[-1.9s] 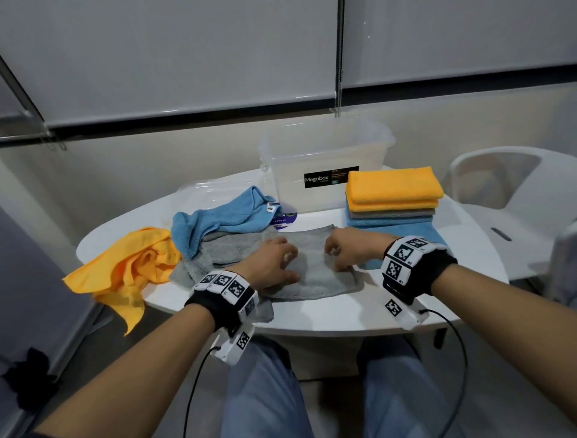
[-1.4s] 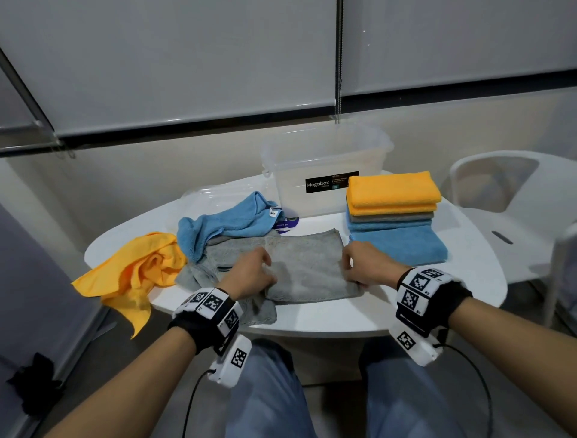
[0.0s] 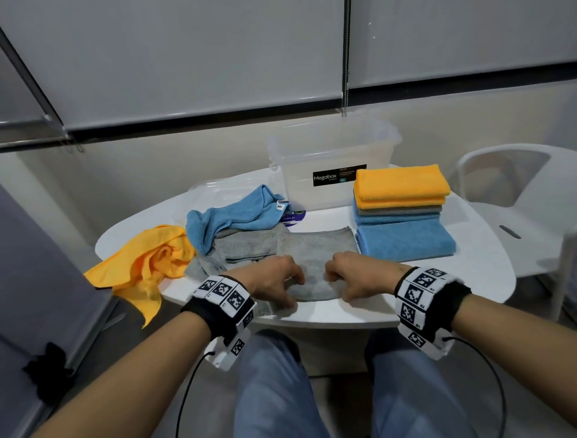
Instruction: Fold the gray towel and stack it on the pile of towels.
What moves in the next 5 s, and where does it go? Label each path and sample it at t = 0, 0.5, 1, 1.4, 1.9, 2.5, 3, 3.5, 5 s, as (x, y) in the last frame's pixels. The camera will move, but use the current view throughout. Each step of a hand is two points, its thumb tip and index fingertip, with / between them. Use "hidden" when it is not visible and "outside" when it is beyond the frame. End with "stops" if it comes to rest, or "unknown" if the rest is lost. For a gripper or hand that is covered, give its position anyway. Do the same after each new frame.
gray towel: (316, 262) (323, 257) (322, 255) (319, 255) (320, 255) (320, 254) (328, 246) (402, 227) (412, 226)
left hand: (295, 306)/(301, 283) (295, 248)/(294, 253) (287, 243)/(279, 252) (285, 244)/(280, 252) (281, 245)/(280, 248) (282, 243)/(279, 247) (300, 237)/(295, 241) (356, 206)/(354, 222) (409, 247)/(402, 231)
right hand: (343, 294)/(333, 280) (331, 254)/(340, 261) (341, 240)/(347, 242) (343, 242)/(349, 244) (339, 243)/(347, 238) (343, 239)/(347, 238) (345, 227)/(357, 227) (424, 205)/(438, 215) (424, 239)/(425, 237)

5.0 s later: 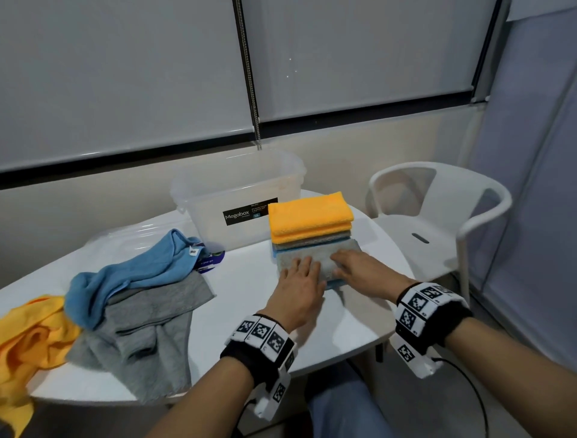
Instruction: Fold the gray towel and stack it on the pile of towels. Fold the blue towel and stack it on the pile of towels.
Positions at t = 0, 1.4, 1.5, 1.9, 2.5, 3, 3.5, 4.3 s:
blue towel: (135, 274) (144, 264) (145, 263) (142, 254) (172, 262) (149, 234) (78, 188) (111, 219)
left hand: (322, 280)/(316, 262) (106, 285)/(108, 291) (102, 271)/(105, 277) (132, 211)/(139, 216) (77, 175)/(57, 169) outside outside outside
right hand: (335, 269)/(337, 265) (178, 311)/(179, 311) (169, 301)/(177, 300) (134, 209)/(131, 206) (160, 166)/(169, 155) (198, 95)/(204, 109) (197, 36)/(201, 50) (237, 128)/(230, 143)

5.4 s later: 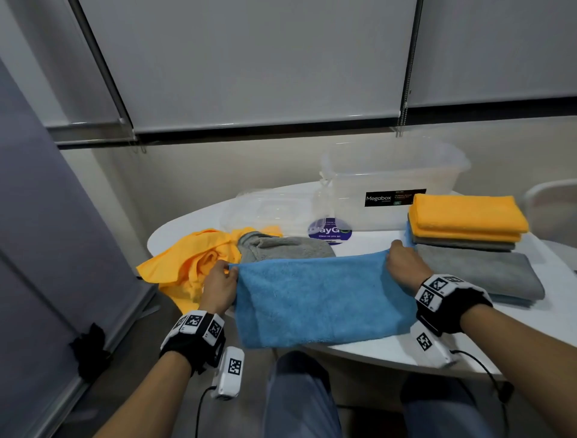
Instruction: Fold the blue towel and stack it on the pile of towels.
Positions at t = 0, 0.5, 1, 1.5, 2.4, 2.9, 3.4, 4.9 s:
blue towel: (323, 299) (320, 300) (338, 296) (328, 269) (335, 179) (370, 179) (381, 138) (369, 283)
left hand: (234, 265)/(232, 268) (240, 270)/(236, 270) (324, 245)/(327, 222) (343, 183)/(347, 168) (269, 55)/(272, 49) (287, 47)/(294, 54) (314, 51)/(321, 58) (326, 258)/(333, 251)
right hand: (397, 258)/(395, 258) (387, 254)/(395, 258) (363, 256)/(373, 249) (347, 206)/(363, 178) (405, 41)/(407, 51) (438, 17)/(436, 23) (461, 34)/(451, 43) (405, 248)/(392, 248)

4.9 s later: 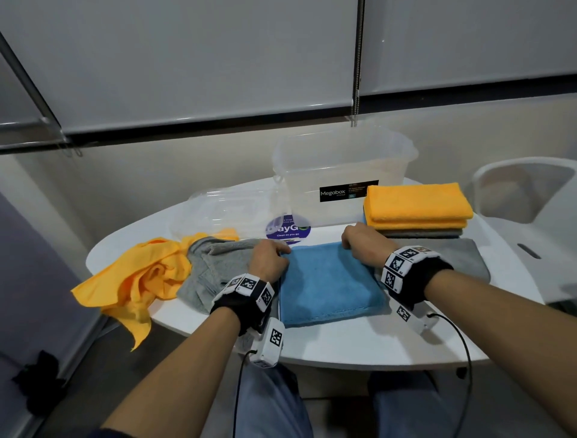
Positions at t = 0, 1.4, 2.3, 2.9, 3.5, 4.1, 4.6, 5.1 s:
blue towel: (328, 282) (330, 303) (330, 289) (334, 284) (354, 272) (498, 247) (496, 261) (486, 256)
left hand: (282, 261)/(290, 252) (296, 307)/(302, 304) (291, 264)/(285, 273) (289, 260)/(287, 268) (293, 248)/(293, 259) (383, 226)/(374, 219) (388, 246)/(372, 241) (375, 240)/(369, 248)
right hand: (361, 243)/(348, 244) (359, 294)/(360, 299) (351, 263)/(356, 258) (356, 258)/(358, 257) (354, 242)/(362, 242) (469, 224)/(474, 219) (468, 238)/(477, 238) (454, 240)/(464, 254)

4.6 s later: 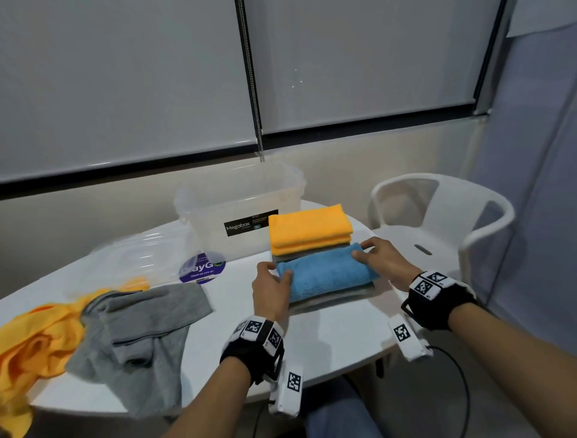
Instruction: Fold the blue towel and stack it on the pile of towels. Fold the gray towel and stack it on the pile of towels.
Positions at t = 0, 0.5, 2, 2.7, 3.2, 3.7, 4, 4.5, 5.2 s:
blue towel: (326, 273) (319, 271) (294, 284) (274, 287) stops
gray towel: (149, 321) (149, 321) (149, 321) (156, 318) (160, 312) (132, 305) (141, 288) (155, 267) (164, 243)
left hand: (288, 269)/(276, 267) (277, 266)/(274, 274) (303, 290)/(301, 273) (115, 316)/(114, 315) (132, 338)/(134, 343) (105, 265)/(132, 226) (126, 216)/(133, 205) (135, 195)/(139, 194) outside
right hand: (351, 250)/(360, 249) (342, 254)/(353, 264) (331, 275)/(340, 278) (170, 312)/(174, 315) (193, 308)/(208, 295) (156, 256)/(134, 257) (125, 204)/(127, 200) (140, 138)/(145, 142) (225, 126)/(229, 127)

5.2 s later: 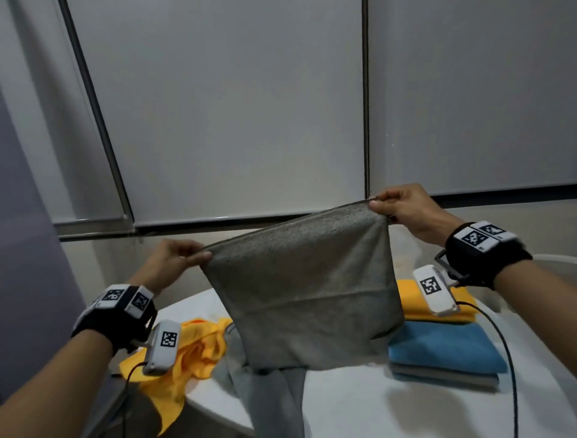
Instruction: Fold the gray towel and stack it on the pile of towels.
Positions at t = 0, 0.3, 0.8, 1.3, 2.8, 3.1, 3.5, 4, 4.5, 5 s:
gray towel: (308, 289) (294, 261) (287, 261) (306, 401) (297, 402) (294, 393) (302, 365) (314, 350) (313, 345) (321, 329)
left hand: (211, 257)/(210, 258) (181, 216)/(186, 218) (190, 214)/(195, 213) (212, 372)/(214, 373) (234, 387)/(218, 399) (262, 334)/(258, 318) (293, 297)/(285, 291) (295, 263)/(294, 258) (302, 266)/(302, 261) (300, 282)/(292, 283)
right hand: (370, 205)/(370, 205) (375, 188)/(377, 192) (372, 190)/(371, 189) (388, 344)/(387, 349) (347, 337)/(351, 325) (283, 321)/(283, 302) (296, 289)/(294, 281) (302, 267)/(306, 255) (303, 256)/(304, 254) (318, 240)/(314, 228)

